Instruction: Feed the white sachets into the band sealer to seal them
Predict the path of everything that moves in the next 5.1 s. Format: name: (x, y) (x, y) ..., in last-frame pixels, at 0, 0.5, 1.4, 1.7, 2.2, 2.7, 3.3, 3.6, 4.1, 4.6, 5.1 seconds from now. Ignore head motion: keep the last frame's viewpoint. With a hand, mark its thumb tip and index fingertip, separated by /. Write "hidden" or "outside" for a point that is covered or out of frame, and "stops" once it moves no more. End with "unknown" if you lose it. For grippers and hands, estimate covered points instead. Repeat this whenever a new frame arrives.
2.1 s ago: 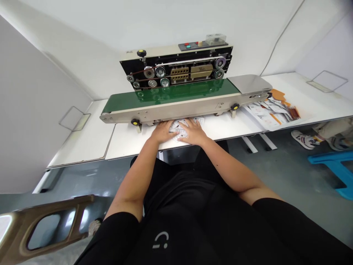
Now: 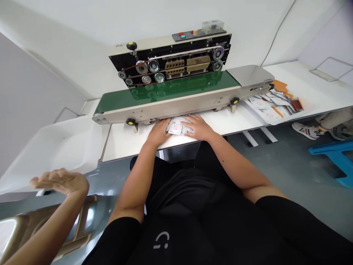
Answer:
white printed sachet: hidden hidden (180, 139) (172, 152) (176, 156) (178, 152) (178, 150) (178, 148) (177, 150) (176, 149) (177, 155)
right hand: (184, 134)/(181, 122) (182, 134)/(179, 125) (182, 146)/(182, 145) (180, 158)/(178, 159) (187, 163)/(183, 165) (188, 159)/(182, 160) (187, 155)/(179, 152) (189, 154)/(182, 149) (186, 156)/(177, 151) stops

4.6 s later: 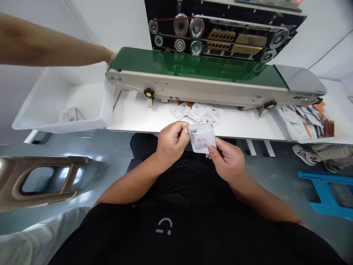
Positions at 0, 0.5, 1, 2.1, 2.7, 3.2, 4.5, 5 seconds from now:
white printed sachet: hidden (201, 143) (204, 153) (215, 155) (214, 156) (212, 157) (242, 176) hidden
left hand: (188, 128)/(190, 135) (190, 131)/(196, 125) (195, 144)/(196, 146) (193, 147)/(195, 148) (193, 144)/(189, 154) (194, 147)/(193, 153) (197, 167)/(188, 168) (177, 132)/(173, 137)
right hand: (209, 148)/(202, 140) (209, 151)/(199, 141) (210, 159)/(200, 160) (212, 159)/(199, 155) (210, 160)/(198, 156) (209, 159)/(198, 158) (210, 159)/(210, 163) (255, 120)/(244, 119)

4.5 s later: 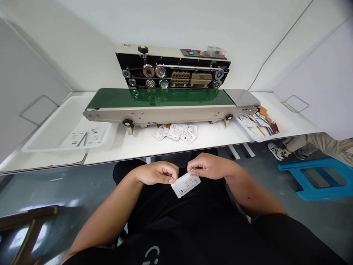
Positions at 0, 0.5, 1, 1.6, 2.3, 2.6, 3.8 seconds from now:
white printed sachet: (185, 184) (200, 147) (243, 78) (214, 81) (192, 72) stops
left hand: (177, 185)/(172, 188) (158, 156)/(156, 160) (149, 143)/(146, 148) (148, 143)/(147, 147) (161, 142)/(162, 136) (163, 144)/(163, 133) (165, 162)/(171, 155)
right hand: (191, 175)/(192, 178) (214, 135)/(209, 135) (244, 84)/(249, 81) (216, 88)/(219, 85) (177, 144)/(173, 134) (175, 146)/(172, 136) (169, 140)/(169, 141)

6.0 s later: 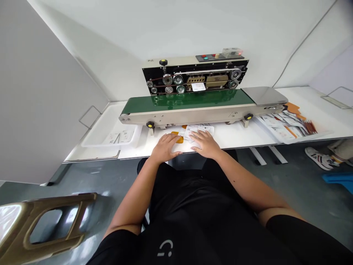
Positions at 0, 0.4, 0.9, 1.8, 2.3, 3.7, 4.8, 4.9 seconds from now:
orange sachet: (178, 137) (181, 150) (164, 135) (176, 139) (210, 115) (163, 89) stops
white printed sachet: hidden hidden hidden hidden (167, 134) (179, 145) (278, 70) (269, 72)
left hand: (183, 153)/(181, 136) (178, 151)/(184, 147) (164, 135)/(163, 135) (169, 142)/(174, 137) (171, 144)/(172, 134) (177, 150)/(181, 144) (168, 138)/(168, 137) (167, 138)/(167, 138)
right hand: (192, 147)/(188, 136) (191, 147)/(188, 135) (192, 146)/(190, 135) (176, 136)/(175, 139) (211, 116)/(211, 114) (189, 140)/(185, 136) (267, 69)/(265, 78) unknown

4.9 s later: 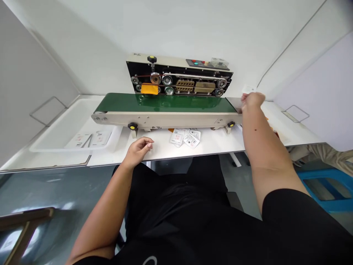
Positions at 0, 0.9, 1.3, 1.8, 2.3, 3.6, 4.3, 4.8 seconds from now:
white printed sachet: (251, 87) (199, 92) (199, 92) (199, 92) (199, 92) hidden hidden hidden
white printed sachet: (176, 138) (168, 142) (183, 130) (250, 92) (208, 92) stops
white printed sachet: hidden hidden hidden (187, 142) (187, 142) (225, 92) (202, 92) (202, 92)
left hand: (152, 144)/(152, 143) (164, 154)/(163, 143) (162, 150)/(160, 137) (157, 148)/(160, 144) (156, 148)/(159, 146) (153, 144)/(154, 138) (162, 152)/(164, 144) (161, 150)/(163, 143)

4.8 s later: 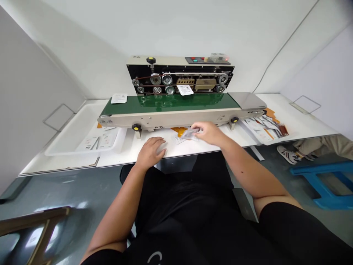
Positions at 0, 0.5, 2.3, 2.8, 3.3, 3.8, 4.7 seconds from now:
white printed sachet: (190, 133) (245, 84) (171, 87) (171, 87) (171, 87) (171, 87) hidden
white printed sachet: hidden (194, 133) hidden (207, 90) stops
orange sachet: (181, 132) (181, 132) (181, 132) (181, 136) (206, 120) (221, 88) (194, 90)
white printed sachet: (179, 140) (179, 140) (179, 140) (179, 140) (179, 140) (179, 140) (194, 139)
left hand: (165, 149)/(167, 142) (164, 149)/(167, 144) (163, 150)/(167, 145) (171, 155)/(172, 142) (171, 160)/(174, 144) (170, 159)/(173, 143) (166, 154)/(167, 142)
right hand: (194, 133)/(191, 132) (245, 88)/(243, 84) unknown

